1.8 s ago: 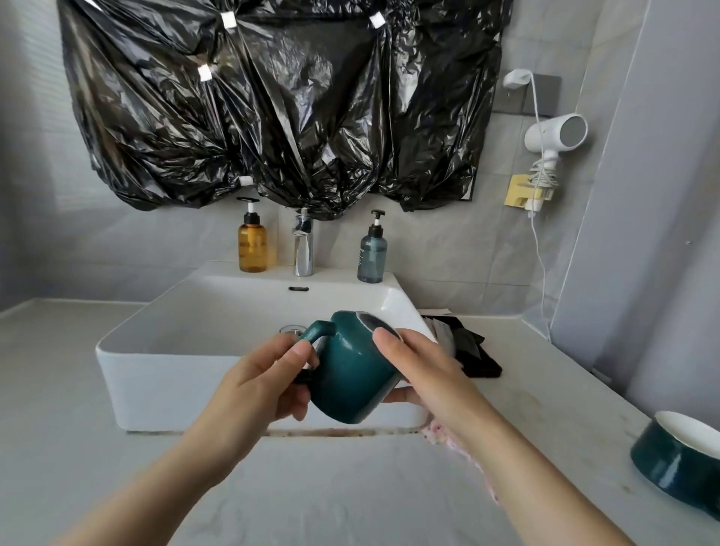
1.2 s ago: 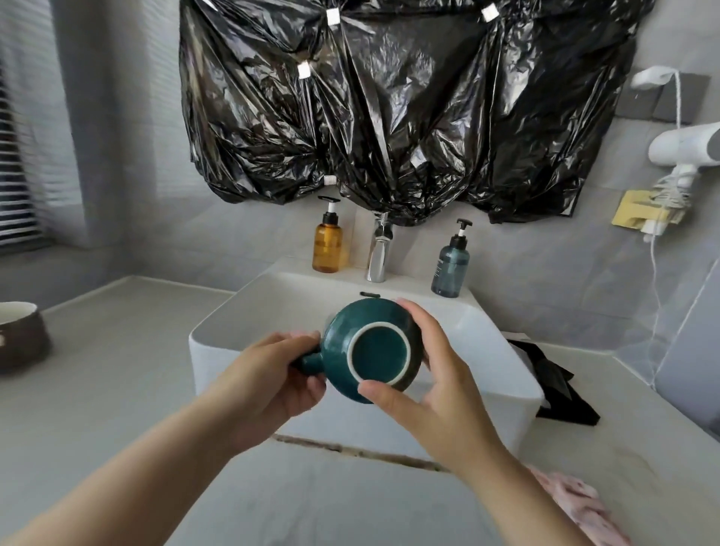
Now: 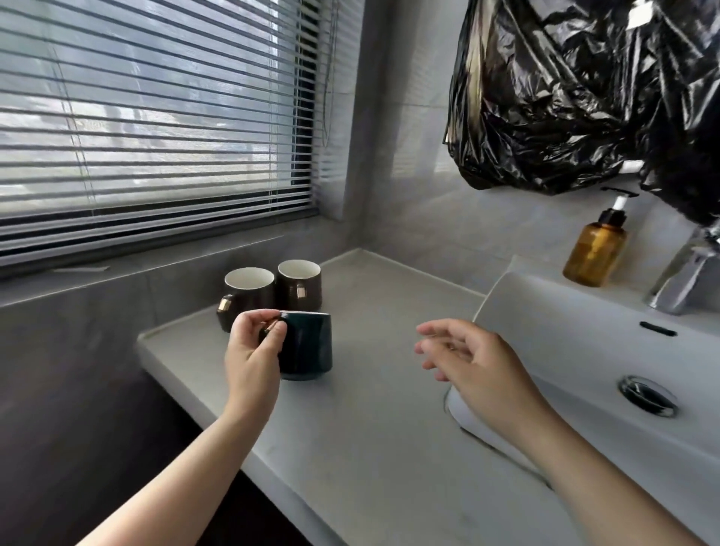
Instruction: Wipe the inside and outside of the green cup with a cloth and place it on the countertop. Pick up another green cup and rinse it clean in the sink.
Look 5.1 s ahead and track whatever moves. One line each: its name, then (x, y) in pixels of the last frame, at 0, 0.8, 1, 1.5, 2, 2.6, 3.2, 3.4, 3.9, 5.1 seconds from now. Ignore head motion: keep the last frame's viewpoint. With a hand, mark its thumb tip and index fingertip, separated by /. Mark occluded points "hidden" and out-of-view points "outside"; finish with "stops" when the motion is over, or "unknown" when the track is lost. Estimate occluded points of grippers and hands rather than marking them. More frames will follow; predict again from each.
green ceramic cup: (302, 344) (303, 344) (307, 343) (309, 322) (327, 335) hidden hidden hidden hidden hidden
left hand: (280, 324)/(280, 316) (290, 346)/(281, 340) (293, 353)/(289, 355) (299, 338)/(288, 337) (459, 415)/(452, 378) outside unknown
right hand: (423, 344)/(416, 334) (404, 368)/(399, 370) (402, 375)/(397, 376) (419, 373)/(414, 374) (572, 450)/(561, 443) outside unknown

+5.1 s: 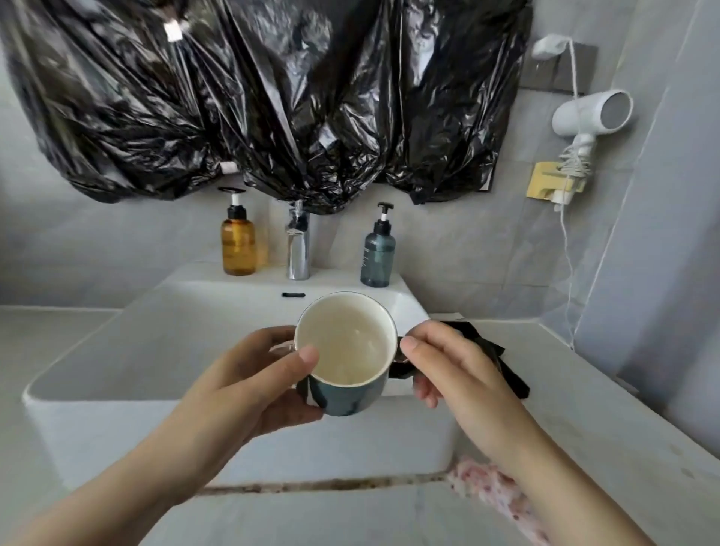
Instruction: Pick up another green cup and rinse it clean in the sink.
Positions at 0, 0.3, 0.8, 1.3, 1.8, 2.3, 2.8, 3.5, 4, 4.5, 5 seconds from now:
green ceramic cup: (347, 352) (282, 313) (317, 285) (324, 297) (321, 285) (318, 278) (318, 276) (292, 293) stops
chrome faucet lever: (298, 211) (298, 211) (298, 211) (298, 211) (298, 211) (298, 211) (298, 211) (298, 211) (298, 211) (297, 199) (298, 192)
left hand: (309, 369)/(319, 339) (237, 327)/(246, 297) (297, 281)/(291, 258) (306, 275)/(305, 273) (299, 275)/(301, 270) (307, 283)/(301, 258) (309, 294)/(298, 249) (276, 262)/(274, 285) (265, 256)/(266, 282) stops
right hand: (400, 340)/(401, 367) (320, 303)/(313, 324) (349, 289)/(348, 287) (355, 289)/(348, 287) (354, 270)/(340, 263) (351, 259)/(337, 253) (354, 259)/(337, 252) (331, 271)/(327, 283) (288, 201)/(293, 192) (283, 182)/(285, 187) (296, 187)/(296, 193)

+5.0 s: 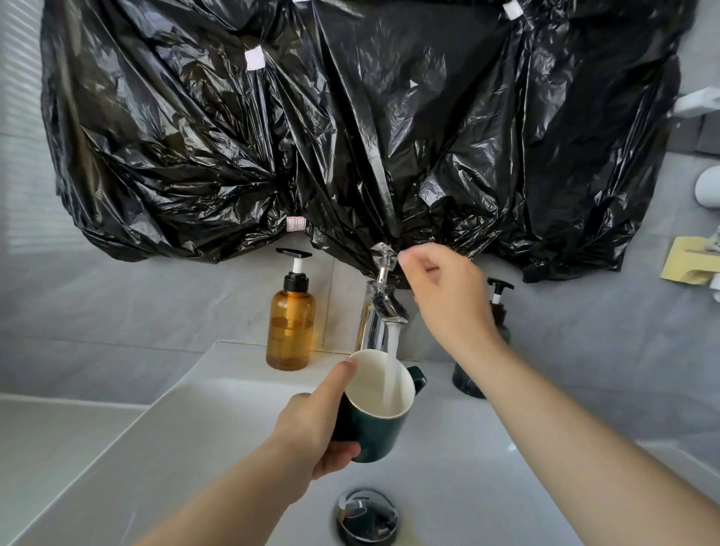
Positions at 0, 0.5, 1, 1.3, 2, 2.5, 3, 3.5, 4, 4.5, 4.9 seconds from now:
green ceramic cup: (375, 405) (381, 402) (396, 393) (383, 402) (360, 387) (372, 404) (370, 414) (365, 397) (318, 337) (355, 395) (367, 389)
left hand: (348, 356)/(342, 397) (362, 363)/(353, 384) (379, 386)/(367, 395) (356, 375)/(355, 383) (343, 353)/(348, 349) (391, 391)/(349, 366) (402, 383)/(350, 370) (381, 386)/(343, 359) (334, 373)/(311, 297) (351, 361)/(332, 370) (373, 376)/(340, 370)
right hand: (403, 254)/(396, 261) (406, 376)/(405, 388) (424, 357)/(436, 387) (419, 378)/(433, 411) (400, 369)/(403, 377) (406, 402)/(399, 419) (408, 404)/(408, 421) (402, 393)/(394, 394) (431, 386)/(422, 382) (391, 382)/(384, 403) (402, 403)/(387, 417)

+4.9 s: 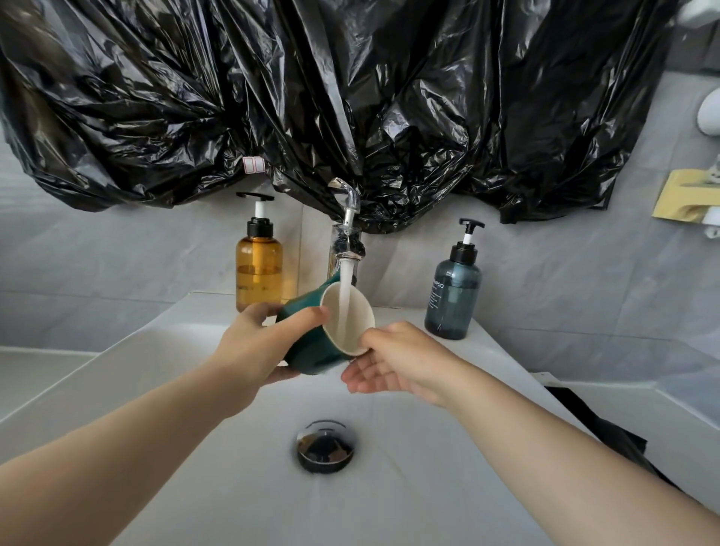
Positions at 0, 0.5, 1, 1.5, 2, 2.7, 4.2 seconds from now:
green ceramic cup: (325, 328) (315, 326) (317, 326) (316, 327) (324, 334) (336, 335) (338, 341)
left hand: (326, 312)/(301, 311) (329, 307)/(290, 300) (335, 314)/(301, 292) (336, 309)/(298, 301) (305, 279)/(321, 335) (308, 291)/(323, 351) (333, 303)/(333, 310)
right hand: (360, 340)/(347, 355) (350, 322)/(366, 351) (344, 340)/(333, 351) (345, 337)/(325, 352) (351, 309)/(336, 330) (365, 302)/(341, 316) (355, 289)/(328, 306)

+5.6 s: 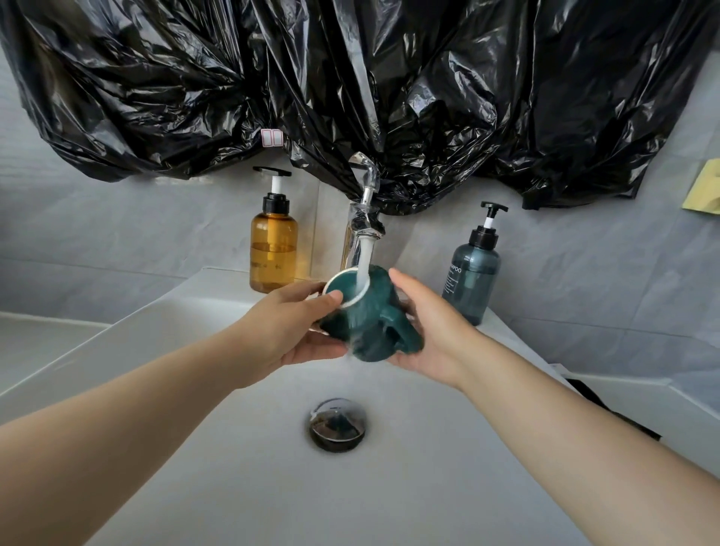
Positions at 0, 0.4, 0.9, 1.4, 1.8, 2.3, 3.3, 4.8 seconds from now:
green ceramic cup: (364, 313) (371, 317) (355, 300) (356, 317) (351, 316) (329, 311) (339, 316) (562, 136)
left hand: (341, 295)/(344, 290) (352, 291)/(352, 264) (336, 267)/(335, 295) (357, 276)/(337, 320) (330, 265)/(330, 322) (338, 265)/(340, 302) (356, 287)/(338, 295) (326, 313)/(319, 360)
right hand: (382, 272)/(363, 294) (381, 274)/(358, 305) (386, 262)/(360, 308) (392, 265)/(375, 312) (389, 280)/(383, 299) (374, 287)/(373, 313) (397, 287)/(385, 308) (608, 195)/(671, 193)

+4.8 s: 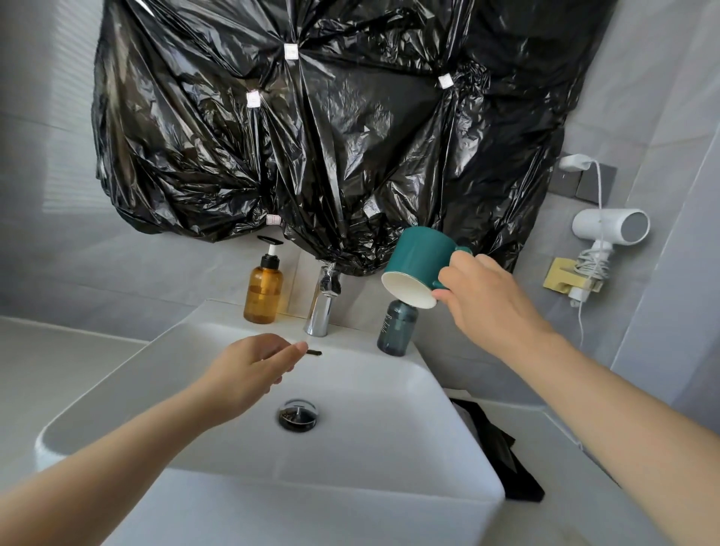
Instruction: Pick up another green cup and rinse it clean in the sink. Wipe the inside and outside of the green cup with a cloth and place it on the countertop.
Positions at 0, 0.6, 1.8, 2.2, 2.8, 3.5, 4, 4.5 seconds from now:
green ceramic cup: (419, 267) (376, 366) outside outside (428, 506) (339, 369) (334, 374) (335, 377)
pink dotted cloth: hidden outside outside outside (527, 469) (385, 422) (361, 426) (354, 424)
left hand: (303, 341)/(297, 364) (354, 339)/(354, 361) outside outside (433, 520)/(398, 481) (347, 374)/(332, 365) (341, 377)/(334, 371) (342, 377)/(330, 373)
right hand: (439, 295)/(455, 300) (422, 358)/(430, 387) outside outside (660, 390)/(662, 399) (393, 337)/(391, 332) (370, 373)/(356, 359) (375, 390)/(407, 364)

